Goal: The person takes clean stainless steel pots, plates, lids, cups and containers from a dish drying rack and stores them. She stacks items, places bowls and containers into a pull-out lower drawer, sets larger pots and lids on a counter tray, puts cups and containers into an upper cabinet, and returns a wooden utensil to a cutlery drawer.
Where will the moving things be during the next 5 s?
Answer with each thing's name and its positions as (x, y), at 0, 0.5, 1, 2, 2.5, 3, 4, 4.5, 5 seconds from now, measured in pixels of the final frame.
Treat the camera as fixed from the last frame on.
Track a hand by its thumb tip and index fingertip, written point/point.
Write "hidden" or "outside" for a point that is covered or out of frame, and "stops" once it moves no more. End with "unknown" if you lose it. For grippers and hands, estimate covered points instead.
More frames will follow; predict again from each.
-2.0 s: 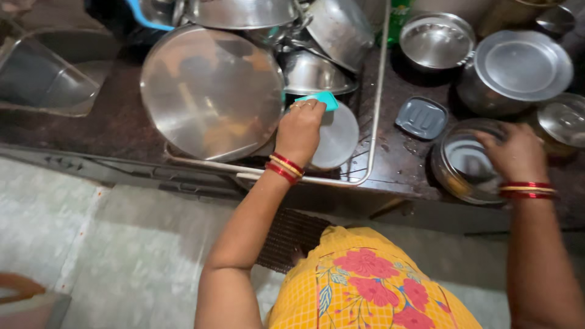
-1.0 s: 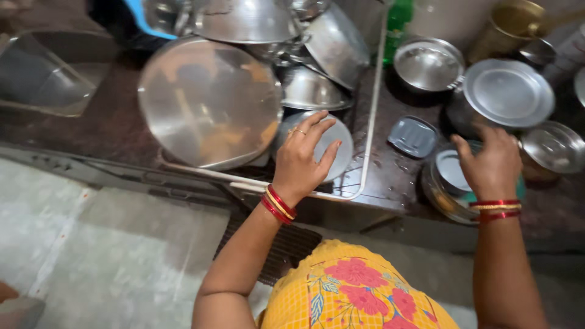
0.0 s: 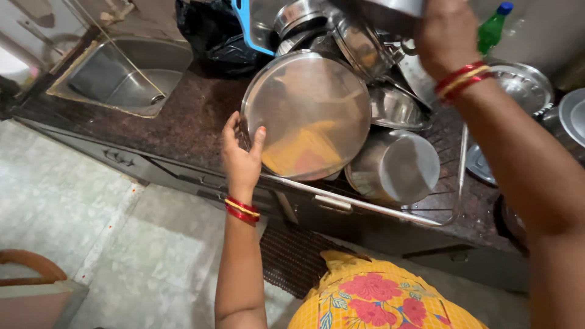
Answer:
two-handled metal kadai: (384, 11) (549, 69) (492, 177) (469, 191) (459, 207) (459, 207) hidden hidden hidden
small steel pot: (363, 46) (363, 46) (363, 46) (363, 46) (434, 119) (326, 214) (250, 238) (233, 229) (215, 236)
lower wire-basket drawer: hidden hidden hidden hidden hidden hidden (222, 213) (224, 213) (221, 231)
left hand: (262, 129)/(235, 113) (262, 115)/(241, 103) (382, 139)/(363, 92) (359, 149)/(349, 107) (259, 190)/(241, 176) (249, 266)/(232, 259) (241, 211)/(239, 202) (241, 207)/(237, 199) (228, 241)/(227, 233)
right hand: (426, 15)/(428, 9) outside (529, 191)/(523, 191) (512, 198)/(528, 195) (439, 154)/(441, 146) (364, 248)/(355, 248) (280, 243)/(283, 246) (266, 241)/(270, 241) (246, 248)/(250, 249)

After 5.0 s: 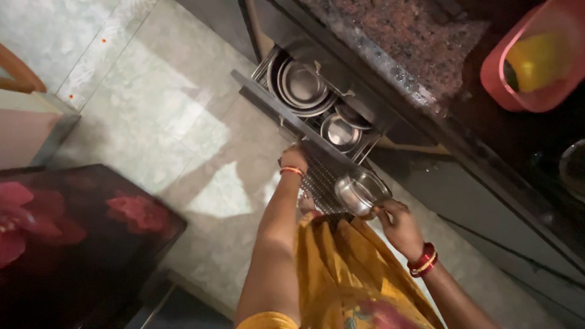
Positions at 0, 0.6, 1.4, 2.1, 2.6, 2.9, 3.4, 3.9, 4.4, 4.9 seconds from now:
small steel pot: (361, 194) (331, 214) (295, 200) (297, 181) (299, 172) (300, 173) (300, 170) (315, 156) hidden hidden
upper wire-basket drawer: (311, 110) (292, 133) (285, 135) (285, 135) (285, 135) (285, 135) (285, 135) (285, 135) (285, 135) (288, 140)
lower wire-basket drawer: (292, 133) (262, 161) hidden hidden hidden hidden hidden hidden hidden hidden
stack of nested steel pots: hidden (330, 142) (330, 142) (328, 138) (328, 138) (331, 134) (331, 135) (339, 135) (331, 139) (347, 126)
left hand: (300, 149)/(298, 137) (274, 195)/(274, 190) (289, 215)/(272, 207) (306, 188)/(275, 184) (311, 178)/(281, 174) (309, 181)/(280, 175) (310, 178)/(279, 173) (318, 158)/(303, 149) (312, 171)/(304, 160) (313, 193)/(284, 190)
right hand: (375, 208)/(377, 210) (345, 228)/(342, 219) (328, 189)/(324, 172) (341, 155)/(339, 152) (333, 154)/(339, 142) (338, 132)/(345, 129) (344, 129)/(348, 130) (354, 132)/(356, 133) (344, 129)/(344, 127) (354, 154)/(357, 149)

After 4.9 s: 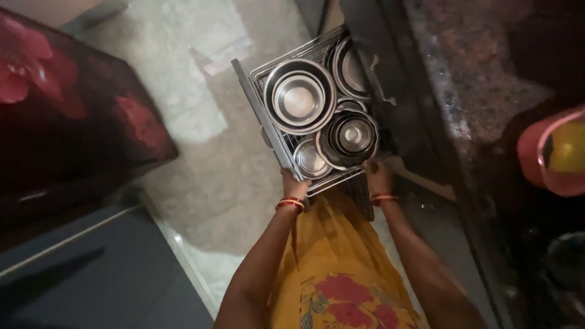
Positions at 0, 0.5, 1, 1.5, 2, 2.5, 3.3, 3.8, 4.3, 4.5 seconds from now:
large flat steel plate: hidden hidden outside outside outside outside (482, 162) (533, 226) (513, 236) (488, 170)
upper wire-basket drawer: (313, 117) (337, 110) (335, 114) (321, 118) stops
steel plate with dotted pattern: hidden hidden hidden hidden hidden outside outside outside outside (488, 150)
left hand: (310, 178)/(285, 163) (334, 168)/(334, 142) (325, 182)/(329, 164) (378, 189)/(374, 172) (494, 266)/(503, 247) outside (362, 135)/(378, 130) (407, 161)/(428, 153) (404, 163)/(440, 152) (370, 122)/(393, 117)
right hand: (364, 161)/(369, 159) (380, 198)/(385, 188) outside outside outside unknown

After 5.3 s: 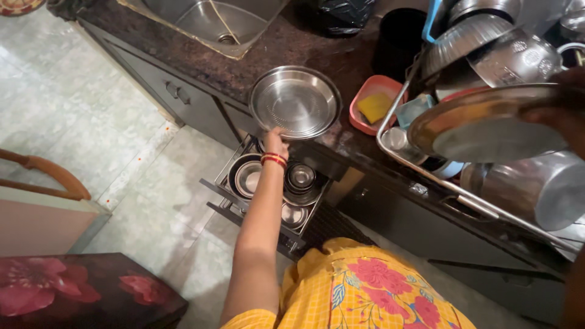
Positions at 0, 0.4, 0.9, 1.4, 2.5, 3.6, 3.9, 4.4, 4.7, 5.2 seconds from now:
small wide-rimmed steel plate: (498, 123) (335, 145) (274, 192) (262, 159) (271, 143) hidden hidden hidden hidden hidden
embossed steel bowl: (515, 59) (515, 59) hidden hidden hidden (530, 90) (580, 90) outside outside (533, 29)
ribbed steel bowl: (464, 44) (464, 44) (464, 44) (464, 44) (464, 44) (464, 44) (464, 44) (500, 45) (507, 19) (382, 61)
left hand: (282, 125)/(280, 121) (278, 123)/(284, 131) (256, 201)/(257, 194) (263, 171)/(250, 168) (271, 158)/(268, 158) (327, 126)/(320, 108) (417, 110)/(419, 89) (494, 59)/(502, 25) (507, 32)/outside (352, 61)/(345, 48)
right hand: (515, 114)/(525, 94) (388, 162)/(390, 150) (313, 206)/(308, 197) (313, 204)/(311, 192) (338, 206)/(336, 202) (471, 119)/(536, 66) (533, 115)/outside outside outside outside

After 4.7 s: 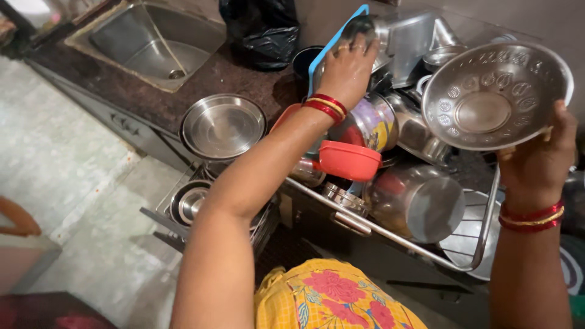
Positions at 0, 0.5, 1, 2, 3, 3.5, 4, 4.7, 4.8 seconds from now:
embossed steel bowl: (496, 96) (313, 65) (141, 172) (250, 215) (200, 208) hidden hidden hidden hidden
ribbed steel bowl: (361, 55) (256, 93) (150, 178) (247, 220) (201, 212) hidden hidden hidden hidden
stack of nested steel bowls: (194, 204) (194, 204) (194, 204) (200, 207) (149, 218) (193, 204) stops
left hand: (361, 66)/(372, 38) (218, 94)/(221, 82) (101, 198)/(120, 185) (190, 210)/(187, 213) (142, 231)/(142, 233) (181, 211)/(176, 213) (190, 201)/(169, 208) (230, 146)/(215, 129) (256, 141)/(249, 123)
right hand: (562, 112)/(527, 96) (364, 51)/(337, 40) (159, 160)/(176, 139) (261, 217)/(266, 205) (210, 209)/(218, 201) (239, 211)/(239, 207) (247, 219)/(249, 213) (281, 169)/(283, 153) (317, 158)/(319, 138)

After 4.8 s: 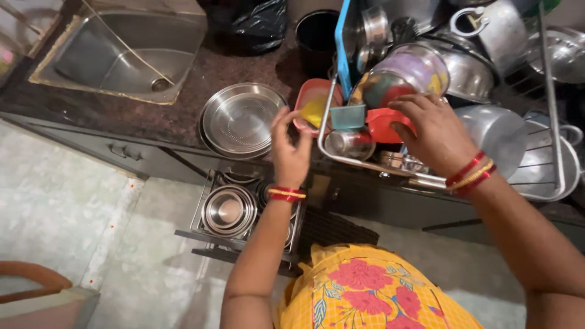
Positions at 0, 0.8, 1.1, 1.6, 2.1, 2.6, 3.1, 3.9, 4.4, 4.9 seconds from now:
red plastic container: (388, 125) (492, 92) (541, 89) outside (561, 107) (570, 105) stops
translucent teal container: (348, 116) (372, 108) (446, 105) (504, 99) (487, 88) outside outside outside hidden hidden
purple floral steel pot: (405, 78) (405, 78) (405, 78) (405, 78) (405, 78) (405, 78) (419, 117) (381, 116) (323, 106) (318, 117)
small shallow steel bowl: hidden hidden hidden outside outside outside outside outside (447, 1) (431, 19)
left hand: (309, 130)/(297, 114) (368, 109)/(367, 100) (427, 113)/(430, 105) (476, 112)/(486, 103) (460, 111)/(471, 103) (577, 143)/outside (429, 79)/(419, 51) (347, 105)/(353, 88) (291, 126)/(288, 97) (285, 136)/(279, 105)
right hand: (391, 129)/(388, 108) (554, 86)/(537, 91) outside outside (564, 117)/(571, 110) outside outside (479, 30)/(487, 4) (465, 3)/outside (362, 29)/(392, 14)

